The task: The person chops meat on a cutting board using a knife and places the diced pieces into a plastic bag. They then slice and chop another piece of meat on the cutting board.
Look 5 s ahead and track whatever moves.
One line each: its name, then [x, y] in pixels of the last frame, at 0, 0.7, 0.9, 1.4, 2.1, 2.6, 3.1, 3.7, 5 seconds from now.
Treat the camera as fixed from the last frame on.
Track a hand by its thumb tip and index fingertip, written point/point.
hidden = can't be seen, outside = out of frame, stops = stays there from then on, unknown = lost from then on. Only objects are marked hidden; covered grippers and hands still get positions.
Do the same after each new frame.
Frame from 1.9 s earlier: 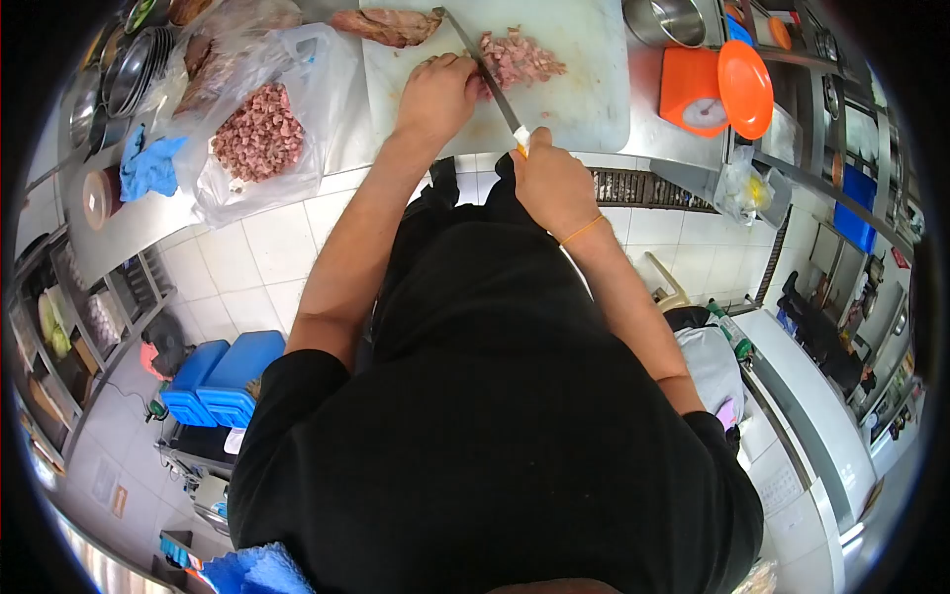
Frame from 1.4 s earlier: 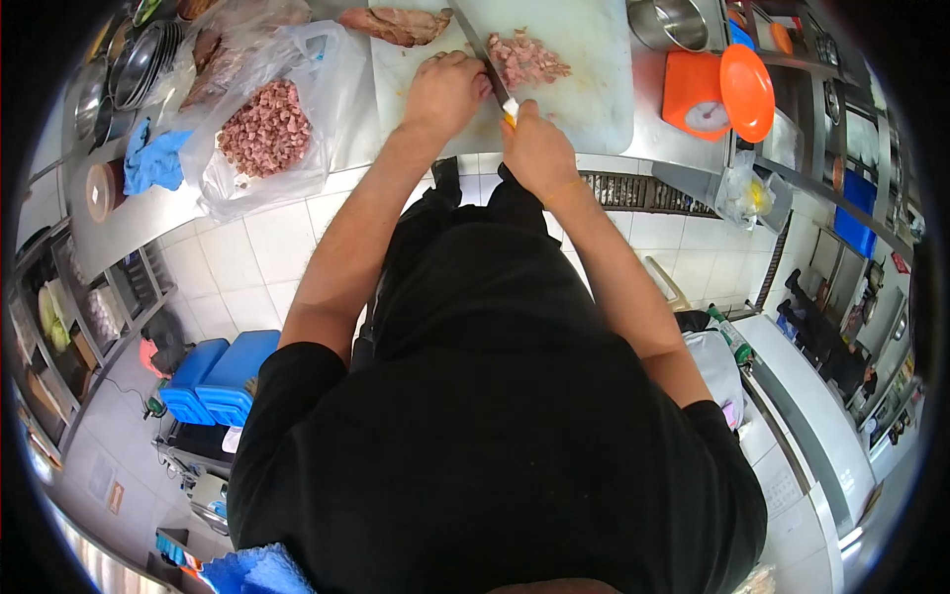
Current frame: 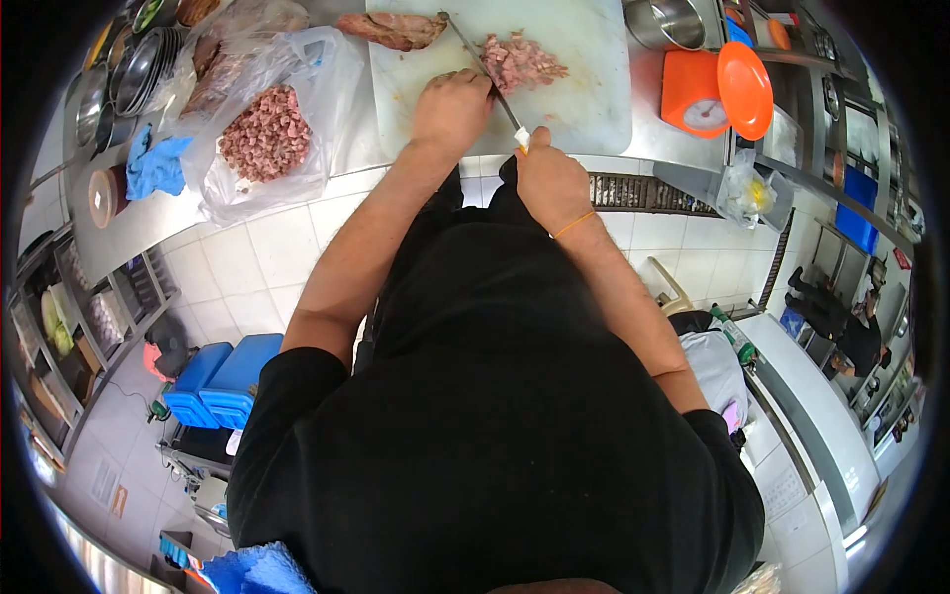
knife with yellow and white handle: [500, 98] [540, 86] [588, 105] [576, 121] [507, 134] [456, 109] [344, 109] [593, 127] [377, 158]
small pile of diced meat: [521, 62] [521, 62] [521, 62] [549, 71] [519, 68] [421, 16] [263, 132] hidden hidden
left hand: [486, 97]/[480, 93] [472, 98]/[460, 94] [484, 93]/[467, 72] [561, 84]/[545, 35] [517, 59]/[523, 49] [431, 7]/outside [264, 111]/[245, 111] [431, 70]/[424, 43] [255, 88]/[220, 88]
right hand: [517, 154]/[539, 150] [556, 143]/[577, 142] [587, 161]/[600, 167] [566, 169]/[565, 183] [493, 159]/[502, 169] [446, 148]/[465, 145] [392, 154]/[420, 138] [585, 182]/[585, 195] [422, 193]/[446, 173]

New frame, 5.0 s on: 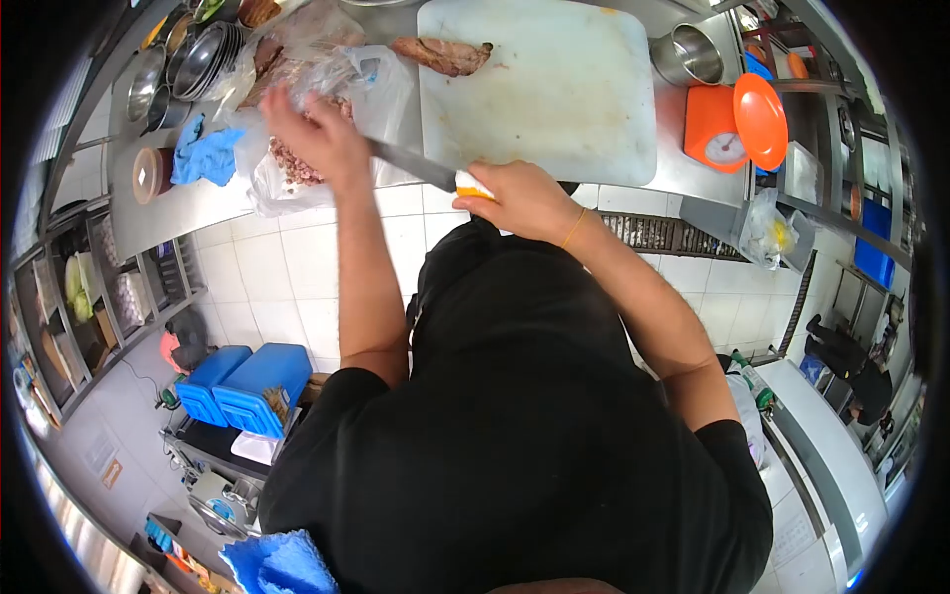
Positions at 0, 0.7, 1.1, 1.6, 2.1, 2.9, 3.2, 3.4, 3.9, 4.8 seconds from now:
knife with yellow and white handle: [423, 168] [560, 152] [589, 138] [567, 148] [522, 104] [585, 122] [571, 143] [568, 153] [572, 145] [557, 123]
long piece of cooked meat: [442, 55] [442, 56] [507, 81] [509, 84] [503, 83] [510, 117] [510, 85] [509, 90] stops
left hand: [320, 88]/[287, 83] [408, 54]/[425, 37] [507, 110]/[491, 82] [510, 106]/[495, 83] [509, 106]/[493, 87] [510, 130]/[507, 108] [503, 86]/[495, 62] [508, 89]/[496, 68] [526, 110]/[507, 83] [521, 109]/[508, 79]
right hand: [462, 203]/[484, 189] [573, 202]/[591, 216] [598, 199]/[618, 202] [592, 212]/[614, 205] [545, 154]/[563, 151] [600, 177]/[619, 173] [588, 196]/[610, 197] [590, 212]/[612, 211] [598, 203]/[619, 199] [586, 177]/[603, 170]

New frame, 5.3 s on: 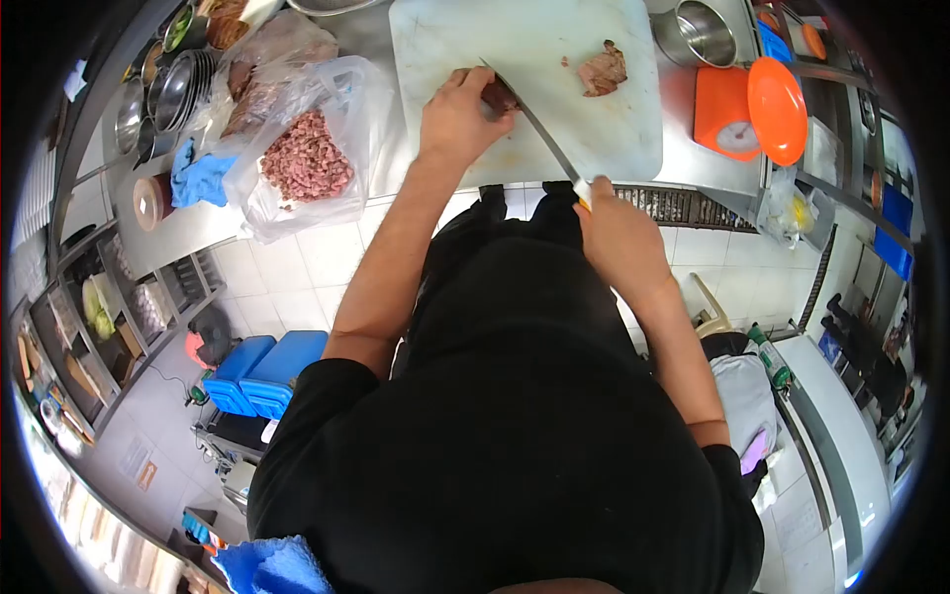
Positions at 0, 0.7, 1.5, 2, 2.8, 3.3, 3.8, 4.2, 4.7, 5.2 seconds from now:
knife with yellow and white handle: [552, 146] [535, 132] [586, 139] [568, 166] [553, 147] [524, 122] [499, 90] [521, 119] [559, 133] [552, 156]
pink meat slice: hidden [518, 85] [565, 65] stops
left hand: [507, 113]/[491, 81] [507, 114]/[491, 82] [511, 116]/[493, 89] [508, 115]/[489, 84] [510, 115]/[488, 79] [505, 116]/[489, 79] [500, 115]/[484, 79] [504, 117]/[489, 83] [490, 112]/[482, 83] [489, 106]/[487, 83]
right hand: [581, 207]/[600, 200] [556, 184]/[576, 180] [600, 198]/[620, 194] [597, 230]/[619, 221] [581, 204]/[602, 201] [546, 177]/[569, 170] [523, 145]/[541, 139] [543, 171]/[560, 164] [582, 192]/[605, 188] [580, 216]/[604, 209]

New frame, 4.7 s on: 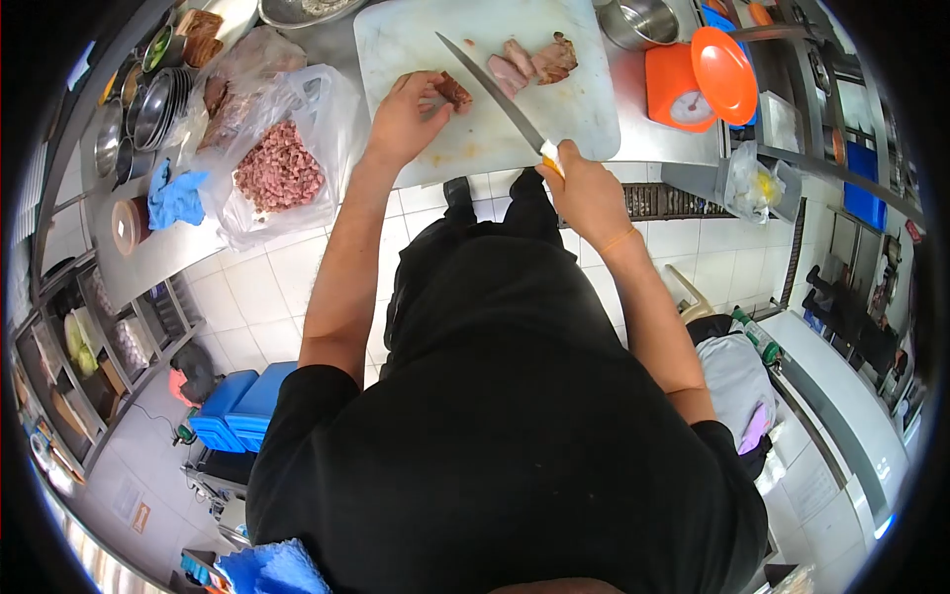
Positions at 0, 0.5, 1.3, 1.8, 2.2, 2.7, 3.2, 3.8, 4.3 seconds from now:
knife with yellow and white handle: [517, 116] [511, 135] [512, 136] [509, 132] [492, 120] [474, 110] [462, 93] [504, 102] [504, 135]
long piece of cooked meat: [453, 92] [453, 99] [454, 97] [455, 97] [451, 98] [451, 94] [452, 92] [458, 91] [466, 115]
pink meat slice: hidden hidden hidden hidden hidden hidden [464, 80] [492, 75] [488, 79]
left hand: [450, 105]/[442, 80] [449, 100]/[445, 79] [446, 100]/[445, 80] [447, 98]/[444, 77] [446, 101]/[445, 78] [446, 101]/[444, 81] [444, 102]/[445, 82] [443, 98]/[450, 76] [451, 108]/[452, 97]
right hand: [544, 169]/[566, 163] [545, 188]/[567, 180] [549, 190]/[570, 180] [542, 179]/[563, 170] [520, 167]/[539, 159] [496, 156]/[519, 148] [481, 141]/[503, 132] [532, 150]/[552, 141] [528, 180]/[551, 174]

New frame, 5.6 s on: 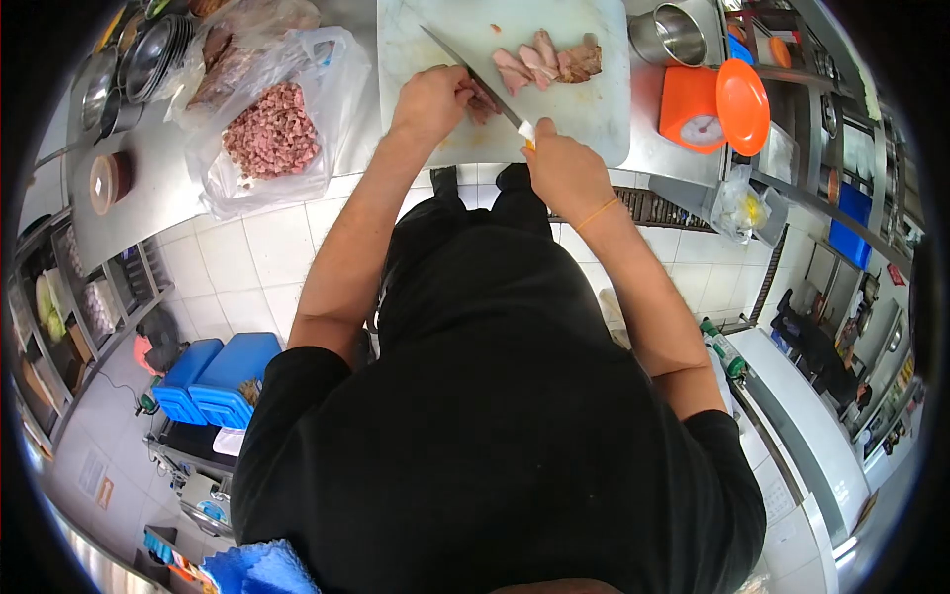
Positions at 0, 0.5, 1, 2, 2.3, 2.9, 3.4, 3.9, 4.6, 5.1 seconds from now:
knife with yellow and white handle: [497, 102] [479, 83] [476, 82] [486, 108] [486, 109] [475, 103] [487, 106] [478, 98] [484, 111] [464, 89]
left hand: [466, 92]/[462, 84] [467, 93]/[463, 87] [462, 94]/[461, 87] [463, 116]/[470, 102] [466, 115]/[466, 103] [470, 130]/[471, 117] [478, 123]/[474, 114] [471, 121]/[474, 115] stops
right hand: [526, 153]/[546, 145] [512, 136]/[532, 127] [510, 135]/[528, 126] [516, 158]/[535, 149] [517, 158]/[536, 148] [515, 142]/[529, 132] [521, 152]/[541, 143] [513, 148]/[532, 138] [516, 161]/[534, 150] [496, 141]/[514, 128]

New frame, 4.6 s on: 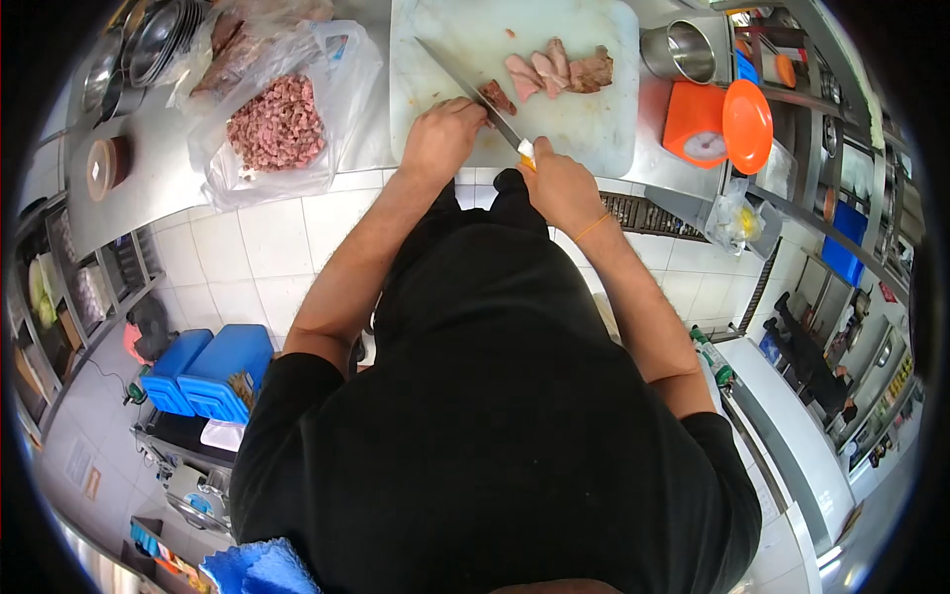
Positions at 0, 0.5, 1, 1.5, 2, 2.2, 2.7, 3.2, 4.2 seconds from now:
knife with yellow and white handle: [494, 116] [475, 92] [500, 121] [491, 111] [509, 103] [545, 125] [573, 133] [567, 189] [541, 167]
left hand: [478, 121]/[480, 117] [478, 120]/[480, 116] [479, 121]/[480, 114] [487, 132]/[490, 126] [490, 130]/[484, 122] [486, 124]/[491, 109] [493, 133]/[512, 113] [512, 132]/[506, 111] [494, 116]/[489, 105]
right hand: [523, 168]/[541, 158] [504, 146]/[523, 135] [527, 173]/[545, 164] [518, 165]/[535, 156] [534, 158]/[556, 149] [558, 179]/[581, 176] [579, 202]/[599, 206] [580, 245]/[599, 244] [563, 228]/[583, 224]

